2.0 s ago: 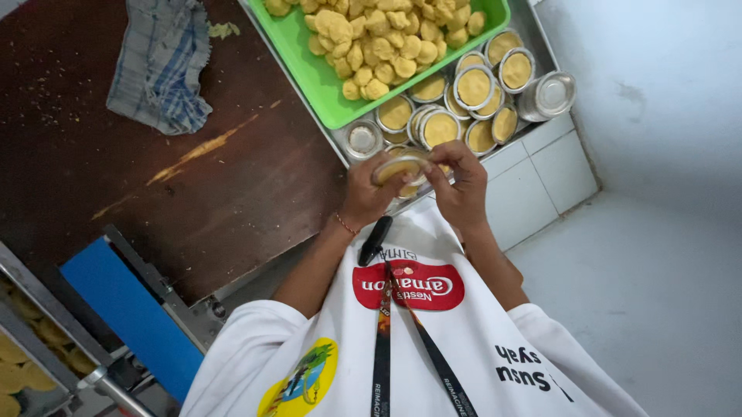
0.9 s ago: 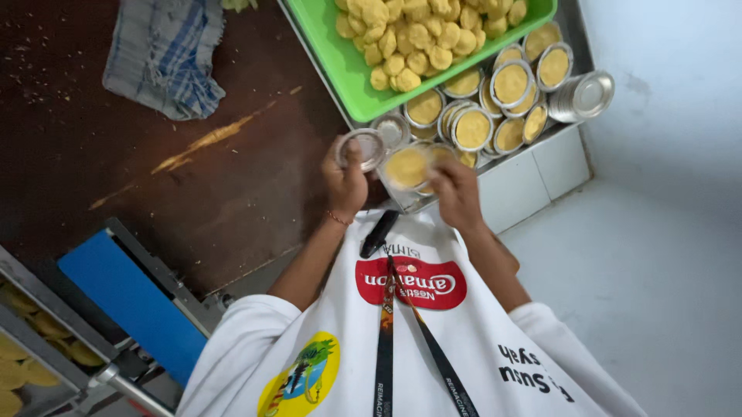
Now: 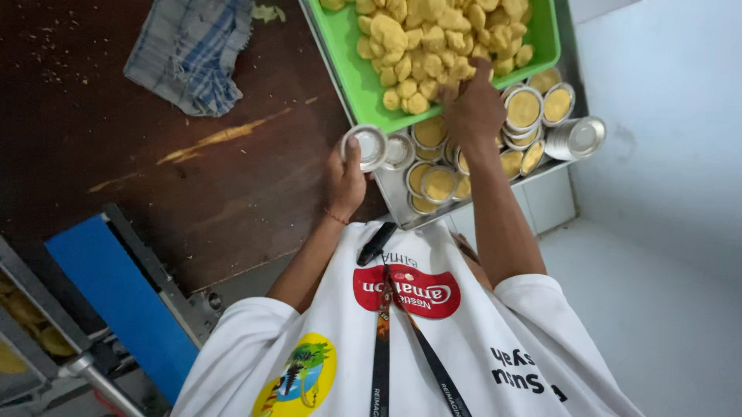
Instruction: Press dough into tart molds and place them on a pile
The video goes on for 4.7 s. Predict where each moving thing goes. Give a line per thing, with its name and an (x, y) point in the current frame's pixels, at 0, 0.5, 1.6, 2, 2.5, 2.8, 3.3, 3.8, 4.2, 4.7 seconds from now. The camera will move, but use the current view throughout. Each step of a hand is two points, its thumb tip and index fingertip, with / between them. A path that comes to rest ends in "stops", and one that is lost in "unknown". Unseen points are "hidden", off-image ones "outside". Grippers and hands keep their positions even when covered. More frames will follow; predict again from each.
metal tart mold: (364, 147) (410, 149) (460, 179) (454, 169) (433, 176) (418, 183) (405, 185) (417, 190) (416, 213) (426, 172)
left hand: (352, 141)/(366, 140) (395, 133)/(414, 149) (468, 165)/(475, 181) (458, 154)/(466, 166) (449, 149)/(456, 169) (429, 155)/(439, 178) (409, 163)/(412, 187) (427, 197)/(418, 189) (425, 197)/(423, 191) (354, 174)/(377, 184)
right hand: (448, 87)/(470, 65) (417, 162)/(422, 145) (495, 172)/(488, 154) (486, 165)/(482, 142) (449, 162)/(438, 152) (439, 170)/(421, 162) (418, 171)/(407, 159) (440, 188)/(452, 182) (440, 214)/(442, 219) (450, 149)/(454, 137)

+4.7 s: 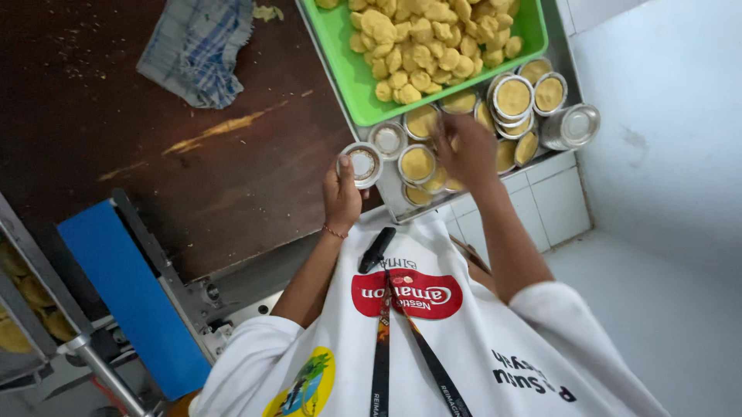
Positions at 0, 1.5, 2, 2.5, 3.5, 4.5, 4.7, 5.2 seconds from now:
metal tart mold: (359, 164) (483, 187) (504, 202) (467, 206) (419, 201) (426, 166) (434, 169) (434, 169)
left hand: (342, 156)/(366, 167) (492, 168)/(491, 180) (521, 185)/(515, 199) (463, 188)/(467, 199) (414, 184)/(423, 206) (401, 172)/(389, 161) (427, 180)/(421, 151) (458, 165)/(443, 146)
right hand: (437, 133)/(441, 121) (510, 179)/(501, 170) (527, 189)/(518, 181) (491, 203)/(487, 184) (437, 193)/(421, 180) (406, 184)/(429, 158) (481, 163)/(525, 139) (542, 154)/(578, 91)

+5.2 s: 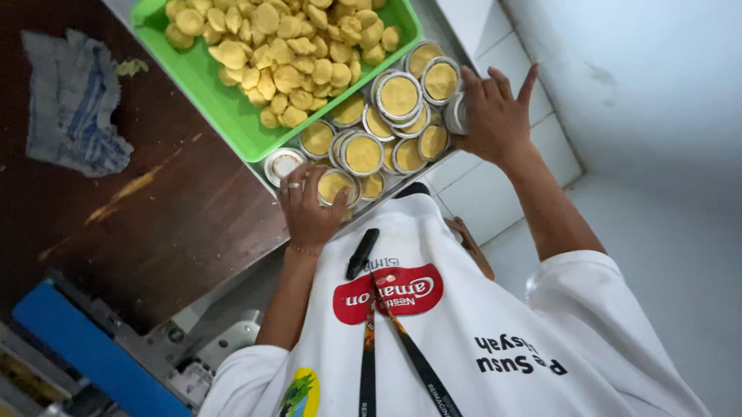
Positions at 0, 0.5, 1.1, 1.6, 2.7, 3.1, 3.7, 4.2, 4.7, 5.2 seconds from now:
stack of empty tart molds: (460, 114) (469, 114) (494, 117) (533, 136) (259, 196) stops
metal tart mold: hidden hidden hidden hidden hidden hidden hidden (266, 194) (248, 206) (231, 203)
pile of dough-filled tart molds: (383, 125) (404, 119) (398, 122) (400, 124) (348, 136) stops
left hand: (345, 186)/(326, 169) (416, 138)/(401, 127) (442, 113)/(433, 73) (380, 203)/(361, 145) (265, 182)/(270, 175) (196, 195)/(214, 178) (188, 175)/(209, 164) (223, 177)/(226, 178) (217, 200)/(241, 215) (217, 191)/(246, 205)
right hand: (451, 142)/(467, 70) (447, 131)/(470, 64) (479, 127)/(519, 101) (555, 127)/(538, 126) (272, 183)/(271, 164) (230, 71)/(204, 43) (235, 72)/(212, 55) (262, 193)/(269, 189) (254, 193)/(249, 181) (223, 202)/(225, 169)

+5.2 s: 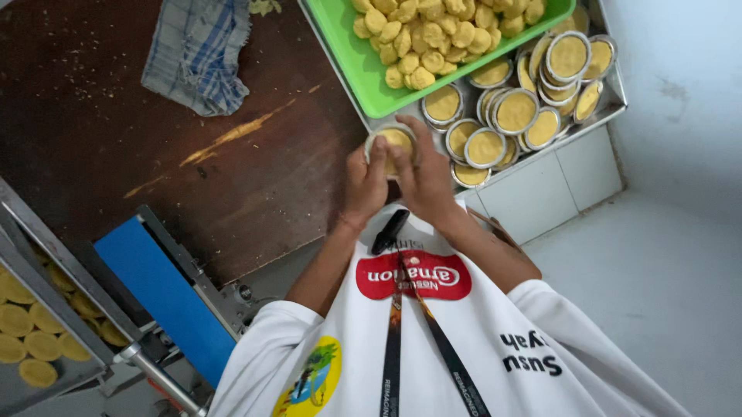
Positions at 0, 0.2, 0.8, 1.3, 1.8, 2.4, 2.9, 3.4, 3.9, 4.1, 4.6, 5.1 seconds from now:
metal tart mold: (392, 149) (396, 149) (433, 163) (488, 131) (485, 149) hidden hidden hidden hidden hidden hidden hidden
metal tart mold: hidden hidden hidden hidden (413, 154) (405, 170) (405, 154) (417, 154) (412, 134) (417, 139) (421, 144) (412, 156)
left hand: (377, 135)/(395, 156) (377, 136)/(399, 161) (413, 149)/(436, 171) (438, 145)/(421, 142) (384, 153)/(379, 159) (368, 163)/(394, 174) (386, 146)/(402, 182) (409, 152)/(420, 156) (401, 127)/(427, 138) (402, 125)/(430, 146) (416, 136)/(426, 148) (399, 142)/(415, 166)
right hand: (393, 145)/(399, 112) (396, 151)/(408, 107) (442, 160)/(434, 135) (534, 112)/(539, 124) (391, 26)/(384, 11) (404, 177)/(398, 167) (400, 151)/(400, 146) (409, 140)/(395, 137) (417, 131)/(409, 97) (422, 124)/(410, 97) (428, 114)/(405, 125) (423, 137)/(401, 125)

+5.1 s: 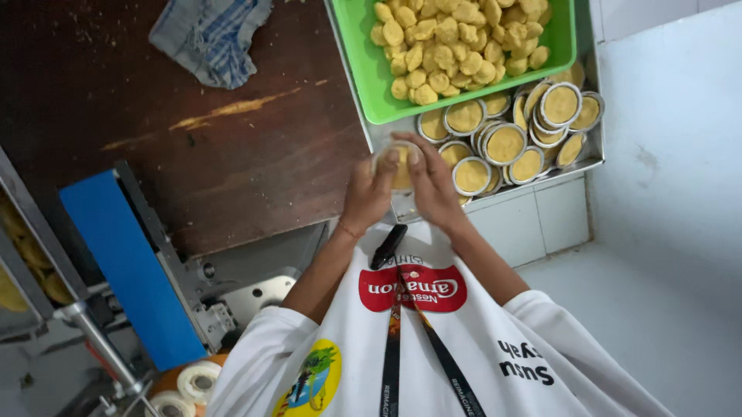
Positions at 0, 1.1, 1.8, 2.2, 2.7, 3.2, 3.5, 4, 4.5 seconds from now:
metal tart mold: (400, 167) (408, 182) (465, 168) (468, 177) stops
piece of yellow dough: hidden hidden hidden hidden hidden hidden (482, 16) (451, 109) (494, 118)
left hand: (390, 151)/(401, 176) (401, 164)/(407, 185) (441, 178)/(422, 162) (389, 182)/(377, 178) (370, 169)/(361, 169) (366, 163)/(359, 165) (358, 166)/(352, 168) (410, 157)/(400, 124) (422, 80)/(397, 38)
right hand: (413, 151)/(395, 135) (423, 167)/(407, 152) (502, 149)/(497, 164) (447, 45)/(445, 15) (480, 34)/(492, 17) (441, 47)/(456, 24) (480, 8)/outside (462, 102)/(468, 86) (508, 123)/(528, 108)

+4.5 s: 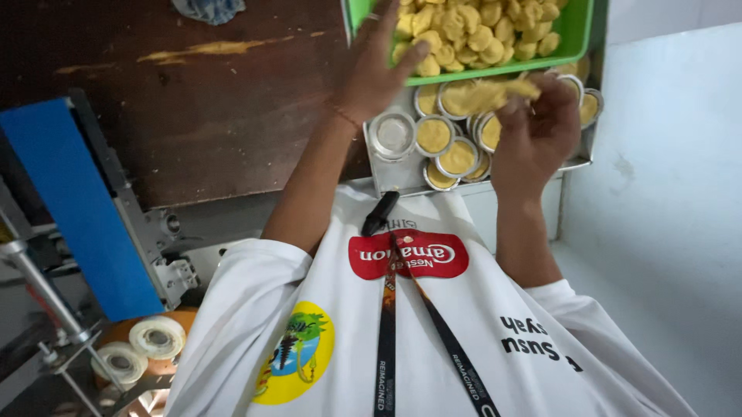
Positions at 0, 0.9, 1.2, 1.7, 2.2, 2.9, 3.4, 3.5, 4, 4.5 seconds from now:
metal tart mold: hidden (367, 129) (384, 135) (388, 137) (385, 140) (398, 146) (418, 167) (430, 162) (504, 132) hidden
piece of yellow dough: (496, 94) (370, 130) (387, 136) (388, 137) (385, 140) (398, 146) (418, 167) (430, 162) (504, 132) hidden
left hand: (425, 42)/outside (368, 118)/(373, 150) (365, 125)/(385, 159) (374, 125)/(393, 154) (376, 129)/(388, 156) (389, 129)/(400, 152) (420, 135)/(421, 167) (427, 132)/(431, 162) (457, 163)/(444, 127) (375, 132)/(362, 131)
right hand: (510, 101)/(534, 87) (390, 138)/(407, 77) (424, 120)/(376, 100) (394, 132)/(393, 104) (399, 123)/(382, 102) (404, 133)/(396, 107) (416, 165)/(418, 134) (451, 144)/(430, 129) (536, 102)/(536, 108) (432, 37)/(430, 20)

